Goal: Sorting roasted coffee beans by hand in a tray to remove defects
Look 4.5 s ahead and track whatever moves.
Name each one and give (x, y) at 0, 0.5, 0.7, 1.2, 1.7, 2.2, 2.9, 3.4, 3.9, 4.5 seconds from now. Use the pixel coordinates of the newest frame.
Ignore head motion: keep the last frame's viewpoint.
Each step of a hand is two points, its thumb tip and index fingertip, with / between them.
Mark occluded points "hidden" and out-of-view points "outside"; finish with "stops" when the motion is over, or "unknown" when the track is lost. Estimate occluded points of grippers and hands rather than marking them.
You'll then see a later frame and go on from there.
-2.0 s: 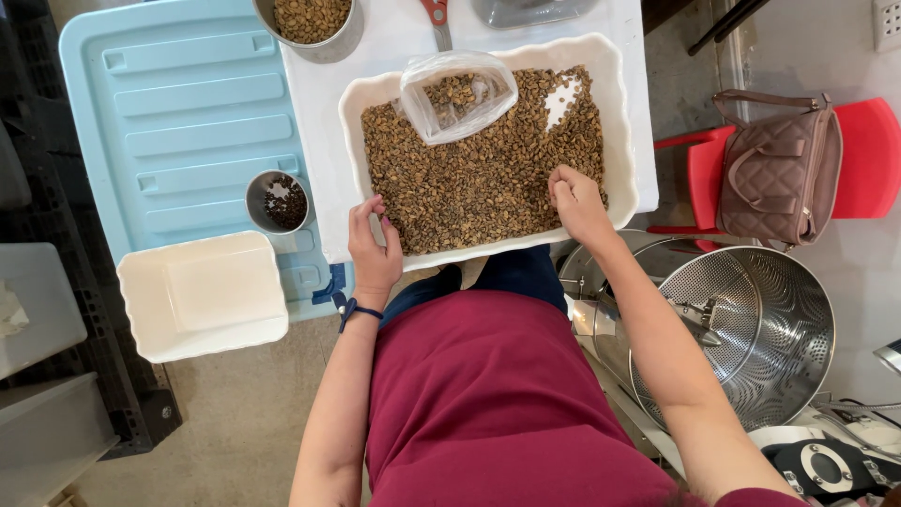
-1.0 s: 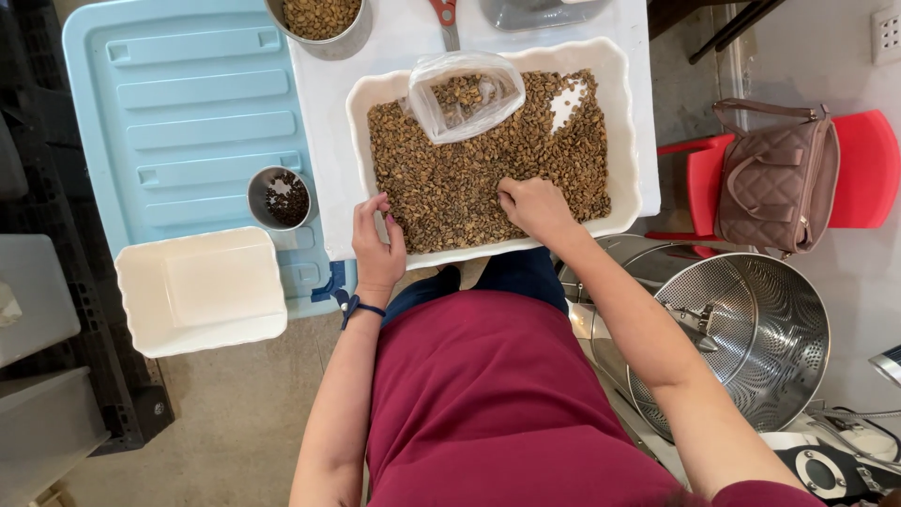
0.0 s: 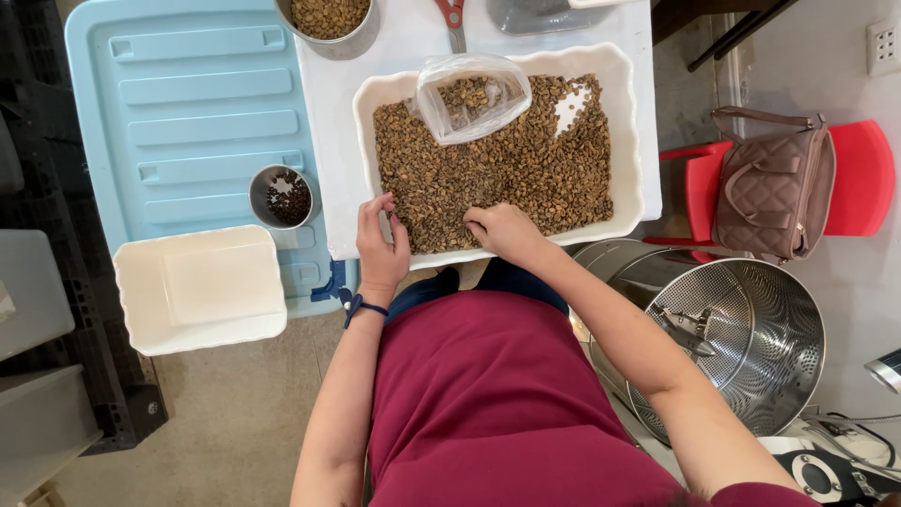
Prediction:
right hand: (473, 224)/(469, 224) (476, 203)/(468, 215) (452, 206)/(441, 204) (443, 201)/(437, 200) (430, 177)/(415, 180) (410, 174)/(409, 168) (457, 133)/(450, 132) (453, 104)/(443, 92) (435, 160)/(426, 152) (447, 166)/(432, 172)

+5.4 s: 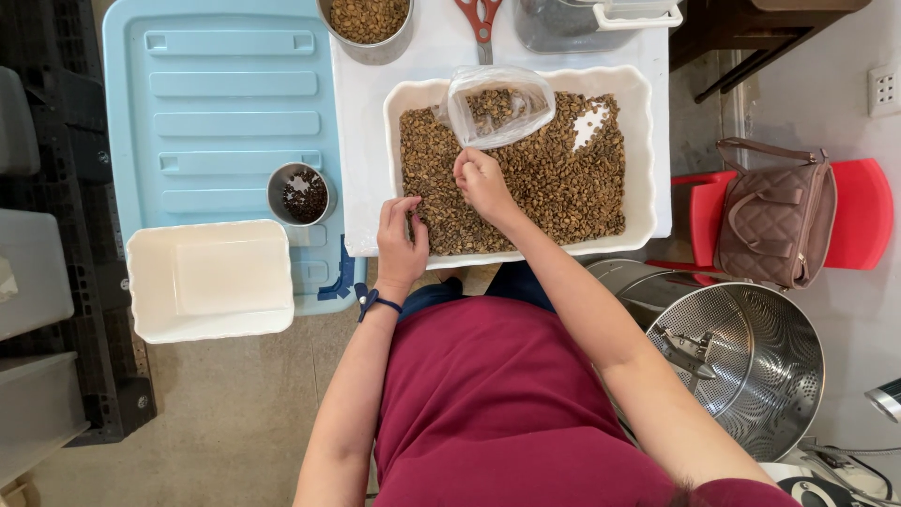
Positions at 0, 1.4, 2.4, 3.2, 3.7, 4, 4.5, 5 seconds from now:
right hand: (464, 168)/(454, 175) (465, 171)/(456, 175) (453, 193)/(447, 190) (463, 204)/(455, 202) (453, 209)/(450, 207) (443, 199)/(429, 196) (434, 194)/(425, 193) (440, 198)/(428, 205)

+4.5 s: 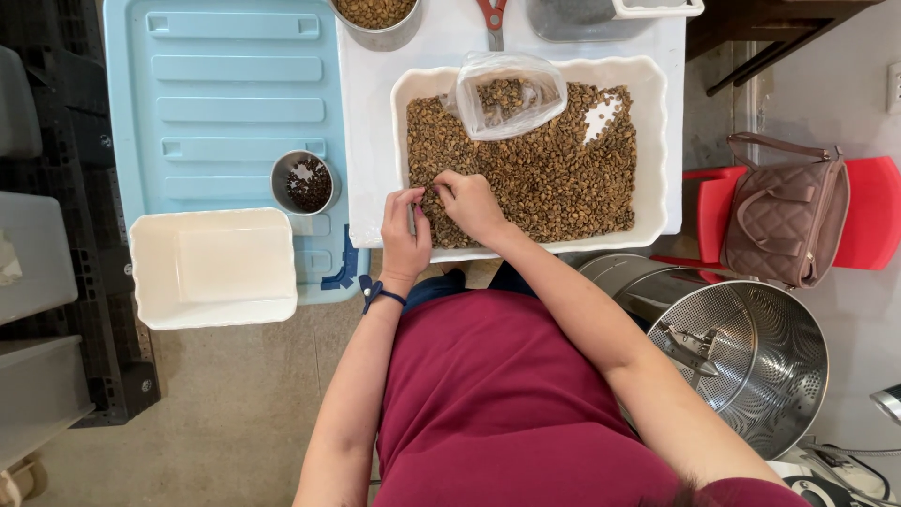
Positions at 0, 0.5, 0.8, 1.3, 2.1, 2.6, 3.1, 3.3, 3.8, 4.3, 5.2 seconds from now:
right hand: (440, 185)/(430, 184) (446, 189)/(434, 196) (437, 194)/(434, 196) (475, 196)/(467, 197) (509, 208)/(497, 206) (491, 208)/(489, 208) (491, 201)/(484, 204) (486, 200)/(478, 194) (505, 185)/(497, 188) (493, 203)/(483, 199) (494, 192)/(488, 191)

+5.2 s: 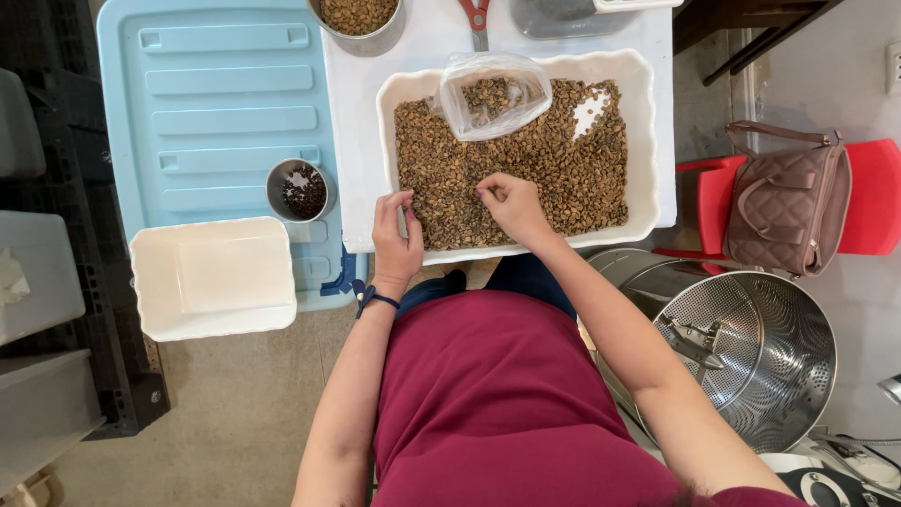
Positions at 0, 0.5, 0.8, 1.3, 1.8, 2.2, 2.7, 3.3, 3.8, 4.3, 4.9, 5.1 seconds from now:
right hand: (484, 194)/(477, 193) (503, 193)/(492, 203) (482, 204)/(476, 199) (485, 192)/(481, 195) (496, 193)/(473, 195) (497, 203)/(472, 181) (487, 208)/(466, 192) (483, 218)/(465, 196) (478, 213)/(465, 201) (482, 210)/(466, 200) (486, 192)/(478, 188) (501, 188)/(485, 179)

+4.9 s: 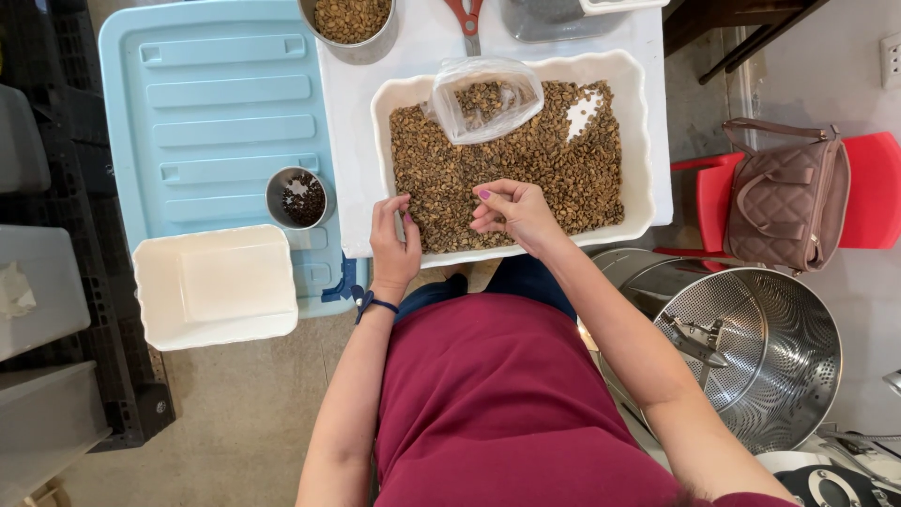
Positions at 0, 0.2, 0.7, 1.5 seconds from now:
right hand: (480, 193)/(473, 190) (496, 190)/(480, 181) (484, 200)/(471, 204) (447, 206)/(448, 206)

